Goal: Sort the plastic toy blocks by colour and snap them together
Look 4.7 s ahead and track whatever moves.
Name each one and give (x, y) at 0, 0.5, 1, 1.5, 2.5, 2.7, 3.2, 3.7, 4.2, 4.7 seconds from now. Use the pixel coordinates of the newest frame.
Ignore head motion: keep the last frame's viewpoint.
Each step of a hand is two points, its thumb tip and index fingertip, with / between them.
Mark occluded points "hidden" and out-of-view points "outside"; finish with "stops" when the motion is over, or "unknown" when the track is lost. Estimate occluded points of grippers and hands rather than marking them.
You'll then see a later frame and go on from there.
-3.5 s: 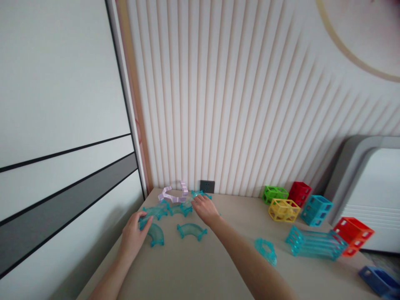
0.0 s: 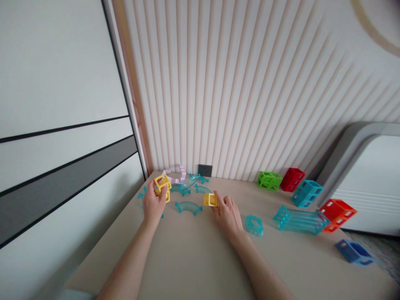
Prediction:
yellow cube block: (162, 183) (164, 182) (170, 185) (170, 186) (190, 200) (190, 200) (176, 190) (151, 188) (141, 188) (144, 188)
yellow cube block: (166, 196) (166, 198) (173, 201) (175, 203) (189, 219) (189, 218) (181, 206) (164, 196) (156, 194) (159, 194)
yellow cube block: hidden hidden hidden hidden (219, 208) (220, 209) (217, 211) (195, 197) (169, 196) (172, 197)
left hand: (164, 185)/(158, 179) (163, 187)/(158, 174) (169, 190)/(165, 177) (171, 189)/(164, 178) (188, 197)/(190, 194) (188, 198)/(189, 194) (175, 188)/(174, 182) (151, 187)/(150, 184) (141, 187)/(140, 185) (145, 186)/(144, 184)
right hand: (215, 205)/(215, 192) (212, 208)/(213, 195) (210, 206)/(215, 202) (213, 205)/(215, 190) (215, 206)/(215, 200) (216, 206)/(216, 199) (209, 209)/(209, 203) (193, 202)/(194, 191) (166, 203)/(165, 190) (171, 200)/(166, 195)

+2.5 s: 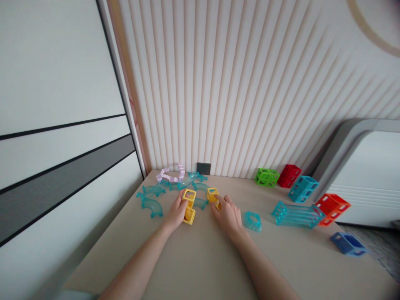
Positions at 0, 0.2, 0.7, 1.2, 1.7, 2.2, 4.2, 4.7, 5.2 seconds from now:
yellow cube block: (189, 197) (189, 198) (175, 187) (150, 186) (140, 187) (143, 186) (134, 210) (132, 213) (133, 213)
yellow cube block: (189, 216) (189, 215) (181, 203) (163, 194) (155, 192) (158, 192) (182, 229) stops
yellow cube block: (218, 205) (219, 206) (216, 208) (195, 194) (168, 194) stops
teal cube block: (299, 195) (299, 195) (299, 195) (299, 195) (299, 195) (299, 195) (299, 195) (299, 195) (286, 187)
teal cube block: (304, 188) (304, 188) (304, 188) (304, 188) (304, 188) (304, 188) (304, 188) (304, 188) (290, 181)
teal cube block: (308, 182) (308, 182) (308, 182) (308, 182) (308, 182) (308, 182) (308, 182) (308, 182) (292, 174)
left hand: (187, 195)/(190, 192) (187, 195)/(189, 192) (174, 186)/(173, 180) (150, 185)/(149, 183) (140, 186)/(138, 183) (144, 184)/(143, 182) (132, 212)/(129, 202) (130, 215)/(125, 204) (134, 215)/(123, 200)
right hand: (215, 202)/(214, 197) (215, 203)/(215, 196) (209, 206)/(209, 200) (192, 200)/(194, 188) (166, 201)/(164, 188) (170, 198)/(166, 193) (257, 176)/(256, 173) (299, 174)/(306, 172) (288, 175)/(289, 173)

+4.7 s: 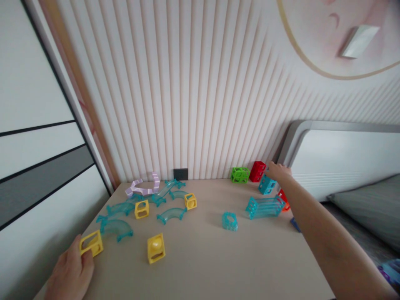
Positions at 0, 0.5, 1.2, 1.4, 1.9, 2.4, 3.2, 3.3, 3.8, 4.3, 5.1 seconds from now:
teal cube block: (265, 190) (255, 182) (151, 238) (145, 259) (106, 216) (118, 191) (115, 197) stops
teal cube block: (268, 184) (257, 177) (166, 224) (164, 247) (168, 236) (175, 231) (163, 249) (158, 248) (140, 223) stops
teal cube block: (271, 178) (259, 170) (180, 213) (179, 239) (177, 238) (182, 235) (174, 251) (168, 249) (157, 203) (169, 202) (169, 202)
left hand: (88, 247)/(81, 233) (94, 246)/(77, 230) (165, 237)/(160, 212) (155, 258)/(159, 233) (117, 213)/(114, 201) (125, 192)/(121, 189) (159, 253)/(174, 229) (152, 247)/(166, 225) (138, 224)/(144, 210) (140, 225)/(145, 213) (174, 211)/(178, 205)
right hand: (265, 169)/(269, 166) (256, 171)/(257, 169) (175, 208)/(180, 202) (174, 247)/(169, 219) (177, 238)/(170, 223) (177, 239)/(178, 216) (166, 253)/(166, 229) (164, 251)/(164, 226) (158, 206)/(159, 194) (172, 195)/(172, 188) (235, 176)/(234, 172)

